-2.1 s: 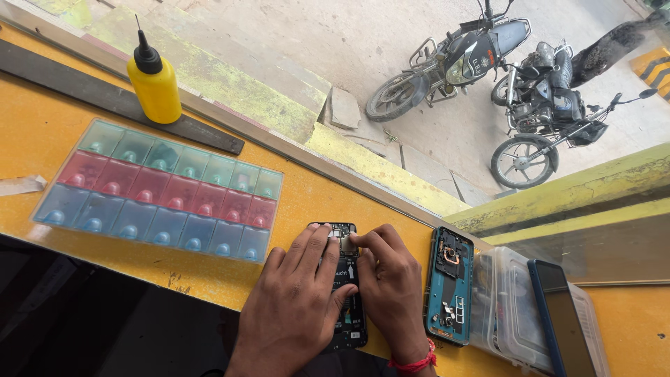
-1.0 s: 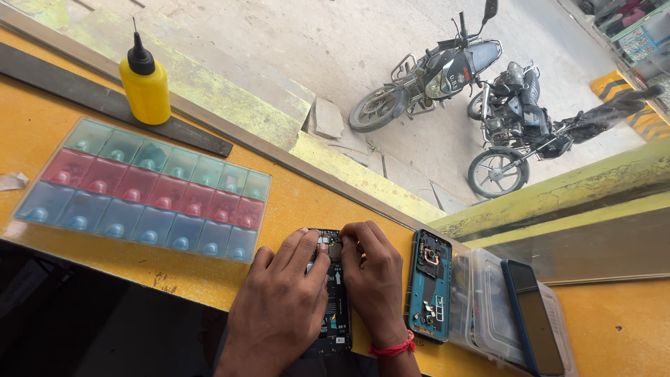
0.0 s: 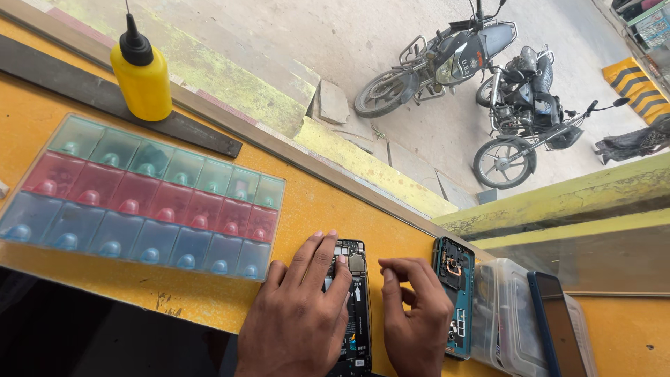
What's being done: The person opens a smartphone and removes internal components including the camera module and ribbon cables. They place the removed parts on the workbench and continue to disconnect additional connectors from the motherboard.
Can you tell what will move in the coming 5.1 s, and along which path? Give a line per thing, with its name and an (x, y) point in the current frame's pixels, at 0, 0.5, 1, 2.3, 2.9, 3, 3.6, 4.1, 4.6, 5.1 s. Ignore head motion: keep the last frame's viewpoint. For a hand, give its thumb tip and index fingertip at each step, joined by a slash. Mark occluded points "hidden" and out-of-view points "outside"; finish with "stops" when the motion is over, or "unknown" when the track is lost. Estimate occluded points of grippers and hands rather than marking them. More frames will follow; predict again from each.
opened smartphone with exposed battery: (353, 304) (353, 312) (351, 314) (354, 317) stops
right hand: (388, 269)/(383, 261) (386, 344)/(383, 331) (380, 360)/(376, 353) (376, 354)/(394, 369) (376, 349)/(393, 366) (376, 348)/(393, 364) (374, 325)/(389, 338) (368, 304)/(381, 319) (361, 284)/(373, 298) (358, 271)/(370, 287)

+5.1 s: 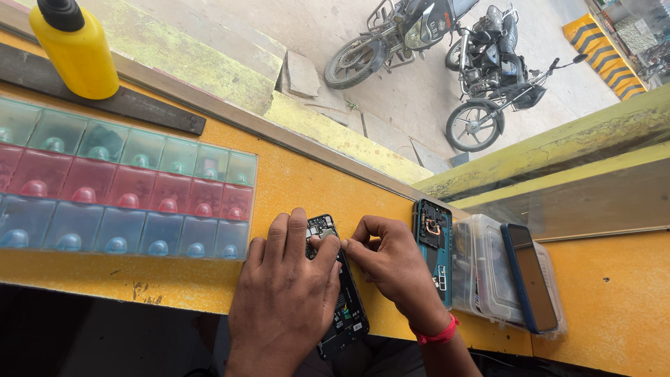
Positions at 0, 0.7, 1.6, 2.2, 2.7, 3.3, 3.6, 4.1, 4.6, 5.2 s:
opened smartphone with exposed battery: (341, 286) (341, 286) (337, 285) (334, 286) (328, 289) (331, 293) (326, 290) (333, 288) stops
left hand: (336, 267)/(325, 238) (339, 271)/(319, 238) (328, 264)/(321, 223) (328, 262)/(324, 222) (317, 266)/(318, 227) (318, 257)/(324, 232) (310, 259)/(317, 225) (316, 253)/(321, 217) stops
right hand: (341, 241)/(354, 255) (351, 234)/(346, 223) (335, 236)/(338, 229) (338, 237)/(338, 233) (331, 239)/(331, 234) (329, 239)/(329, 232) (331, 239)/(331, 231) (338, 236)/(334, 227) stops

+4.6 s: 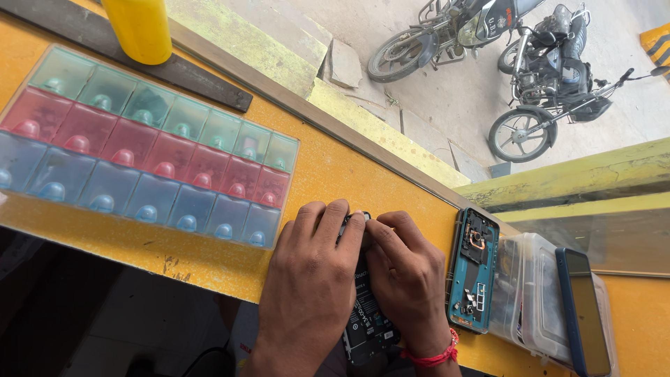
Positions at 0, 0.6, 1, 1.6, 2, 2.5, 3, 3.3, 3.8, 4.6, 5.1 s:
opened smartphone with exposed battery: (362, 291) (362, 290) (369, 294) (366, 290) (361, 291) (361, 292) (361, 291) (359, 293) (365, 281) (380, 272) (378, 275)
left hand: (351, 250)/(356, 211) (350, 252)/(356, 211) (355, 255)/(357, 214) (354, 258)/(361, 227) (349, 248)/(347, 212) (351, 257)/(360, 222) (344, 259)/(360, 215) (352, 268)/(359, 219) (367, 333)/(369, 229) (383, 278)/(359, 194) (346, 242)/(347, 203)
right hand: (372, 241)/(366, 220) (373, 236)/(367, 224) (446, 261)/(440, 250) (507, 334)/(508, 316) (465, 315)/(474, 295) (462, 312)/(466, 300) (473, 320)/(472, 303) (463, 322)/(473, 285) (474, 306)/(484, 272) (493, 256)/(497, 254) (396, 249)/(396, 242)

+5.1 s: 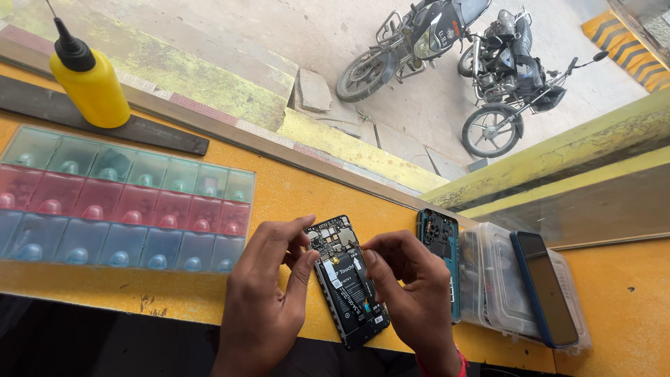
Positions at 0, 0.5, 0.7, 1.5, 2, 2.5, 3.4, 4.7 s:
black motherboard cover plate: (440, 236) (440, 236) (440, 236) (440, 236) (440, 236) (440, 236) (434, 231) (332, 235)
left hand: (316, 257)/(311, 221) (310, 252)/(308, 224) (314, 251)/(311, 225) (325, 262)/(325, 231) (333, 258)/(323, 246) (327, 253)/(314, 243) (312, 248)/(310, 244) (329, 261)/(305, 216)
right hand: (367, 256)/(367, 250) (352, 247)/(347, 238) (352, 244)/(348, 237) (348, 239)/(349, 228) (349, 246)/(351, 233) (363, 239)/(368, 224) (423, 250)/(436, 230) (357, 222)/(347, 220)

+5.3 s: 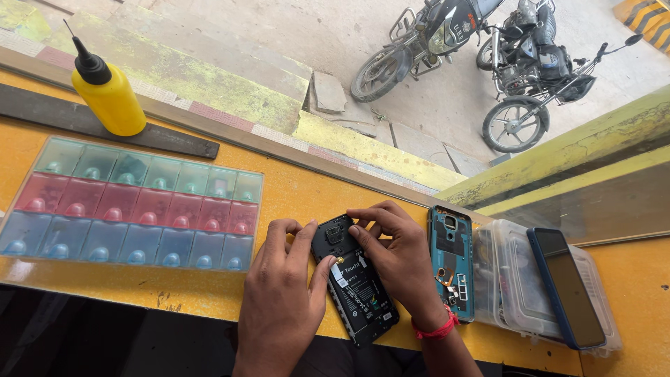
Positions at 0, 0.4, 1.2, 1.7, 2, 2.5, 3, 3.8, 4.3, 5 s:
black motherboard cover plate: (336, 238) (337, 236) (350, 219) (343, 229) (328, 223) (285, 212) (292, 213) (301, 217) stops
left hand: (333, 261)/(313, 227) (331, 259)/(315, 224) (330, 254)/(308, 199) (333, 258)/(320, 209) (316, 250)/(298, 209) (276, 241)/(251, 204) (286, 235)/(265, 202) (294, 241)/(270, 211) (279, 246)/(262, 218) (285, 244)/(264, 227)
right hand: (352, 231)/(348, 211) (354, 229)/(350, 212) (377, 212)/(373, 199) (366, 221)/(363, 203) (372, 217)/(369, 198) (377, 215)/(382, 204) (385, 217)/(388, 205) (492, 258)/(493, 244) (472, 258)/(469, 250) (455, 305)/(459, 289)

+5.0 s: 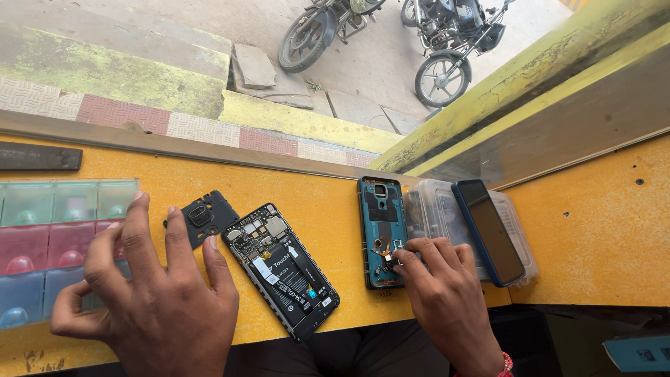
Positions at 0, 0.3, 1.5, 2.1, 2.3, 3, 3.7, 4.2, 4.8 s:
small camera module: (392, 263) (392, 262) (263, 224) (257, 224) hidden hidden hidden hidden hidden
left hand: (205, 247)/(174, 234) (209, 241)/(177, 228) (261, 256)/(255, 233) (266, 272)/(259, 237) (265, 266)/(258, 234) (263, 265)/(257, 225) (266, 265)/(261, 221) stops
right hand: (397, 270)/(398, 253) (400, 269)/(399, 256) (297, 227)/(276, 223) (292, 230)/(268, 218) (306, 229)/(293, 214) (299, 248)/(283, 231) stops

